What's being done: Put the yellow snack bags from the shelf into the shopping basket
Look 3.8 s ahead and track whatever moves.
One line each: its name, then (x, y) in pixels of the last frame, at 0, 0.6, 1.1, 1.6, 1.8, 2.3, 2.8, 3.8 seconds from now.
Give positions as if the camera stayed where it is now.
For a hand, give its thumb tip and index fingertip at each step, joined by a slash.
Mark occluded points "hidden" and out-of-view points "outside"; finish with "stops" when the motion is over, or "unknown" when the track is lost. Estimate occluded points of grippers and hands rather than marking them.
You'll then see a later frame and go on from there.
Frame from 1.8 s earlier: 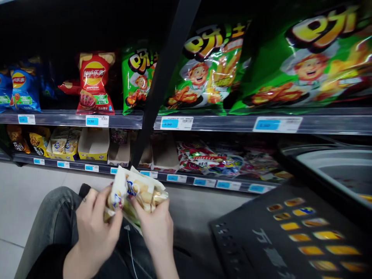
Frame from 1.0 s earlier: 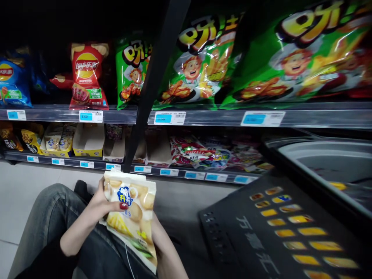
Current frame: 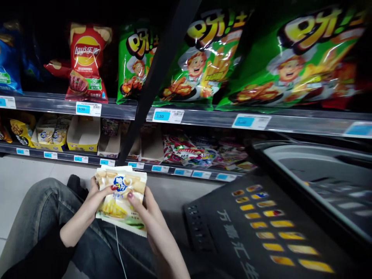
bunch of pale yellow snack bags: (121, 198) (104, 188) (96, 184) (99, 185) (100, 186) (104, 192) (111, 202) (102, 179)
pale yellow snack bag: (123, 200) (134, 195) (245, 251) (240, 233) (266, 273) (187, 196) (135, 193) hidden
left hand: (117, 186)/(105, 176) (110, 185)/(108, 173) (98, 186)/(98, 174) stops
right hand: (127, 196)/(130, 181) (138, 193)/(140, 178) (208, 229)/(202, 227) (210, 221)/(199, 210) (212, 240)/(191, 242) (200, 198)/(203, 196) (148, 192)/(149, 185) (152, 198)/(148, 186)

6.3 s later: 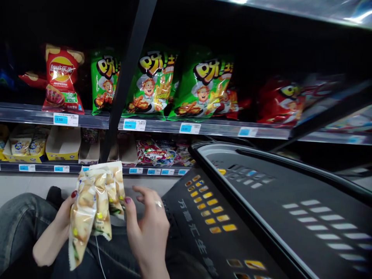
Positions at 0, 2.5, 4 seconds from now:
bunch of pale yellow snack bags: (93, 205) (89, 203) (96, 213)
left hand: (83, 194)/(89, 191) (76, 191)/(78, 190) (83, 213)/(93, 195)
right hand: (129, 198)/(129, 193) (190, 200)/(190, 198) (112, 195)/(110, 182)

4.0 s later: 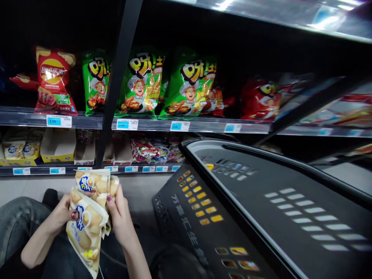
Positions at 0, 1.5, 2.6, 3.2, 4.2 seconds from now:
bunch of pale yellow snack bags: (91, 213) (76, 180) (80, 195) (100, 213) (93, 199)
pale yellow snack bag: (85, 231) (187, 234) hidden (118, 200) hidden
left hand: (78, 213)/(89, 195) (64, 183)/(64, 178) (65, 191)/(61, 175) (85, 221)/(96, 198) (86, 198)/(89, 185)
right hand: (107, 194)/(105, 182) (158, 194)/(139, 207) unknown

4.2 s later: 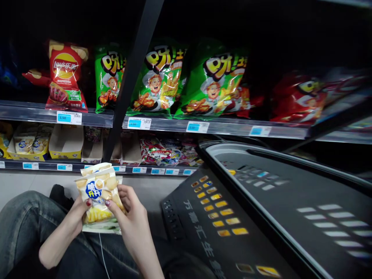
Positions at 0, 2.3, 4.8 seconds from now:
bunch of pale yellow snack bags: (101, 198) (94, 210) hidden
right hand: (107, 198)/(112, 190) (128, 202)/(121, 204) unknown

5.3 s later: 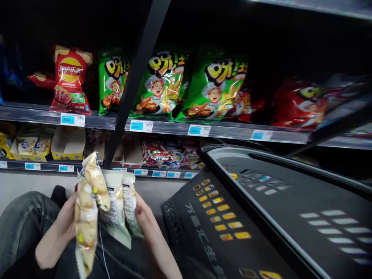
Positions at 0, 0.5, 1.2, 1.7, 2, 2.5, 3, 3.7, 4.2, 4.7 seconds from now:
bunch of pale yellow snack bags: (100, 205) (104, 207) (105, 214) (99, 193) (88, 178) (89, 191) (92, 194) (89, 198) (99, 202) (111, 208)
pale yellow snack bag: hidden hidden (104, 228) (104, 214) (115, 222) (210, 252) (201, 232) (218, 265) hidden hidden
left hand: (89, 190)/(93, 195) (90, 190)/(93, 187) (93, 196)/(97, 191) (91, 193)/(95, 187) (83, 183)/(87, 176) (73, 182)/(77, 172) (76, 182)/(80, 173) (71, 181)/(76, 173) unknown
right hand: (123, 202)/(116, 190) (126, 197)/(129, 185) (130, 197)/(126, 185) (112, 202)/(111, 201) (127, 201)/(125, 190) (173, 219)/(172, 227) (167, 202)/(161, 201) (189, 220)/(156, 225) unknown

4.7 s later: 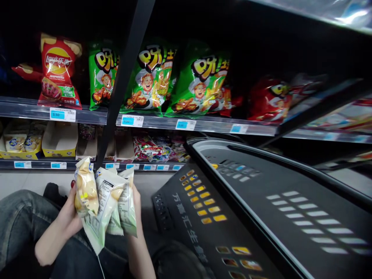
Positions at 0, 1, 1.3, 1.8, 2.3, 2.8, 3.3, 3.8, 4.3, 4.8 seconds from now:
bunch of pale yellow snack bags: (103, 201) (103, 199) (98, 187) (90, 185) (88, 195) (89, 203) (100, 211) (98, 200) (95, 193) (87, 181)
pale yellow snack bag: hidden hidden hidden hidden hidden hidden (95, 213) (98, 203) (98, 196) (105, 196)
pale yellow snack bag: hidden (95, 200) (101, 192) (185, 232) (185, 218) (166, 212) (138, 202) (118, 194) hidden hidden
left hand: (78, 182)/(92, 183) (89, 192)/(95, 189) (97, 196)/(97, 190) (78, 178)/(87, 177) (79, 192)/(77, 185) (76, 194)/(76, 173) (85, 212)/(96, 190) (87, 208)/(96, 186) (96, 201)/(93, 185) (103, 202)/(96, 185)

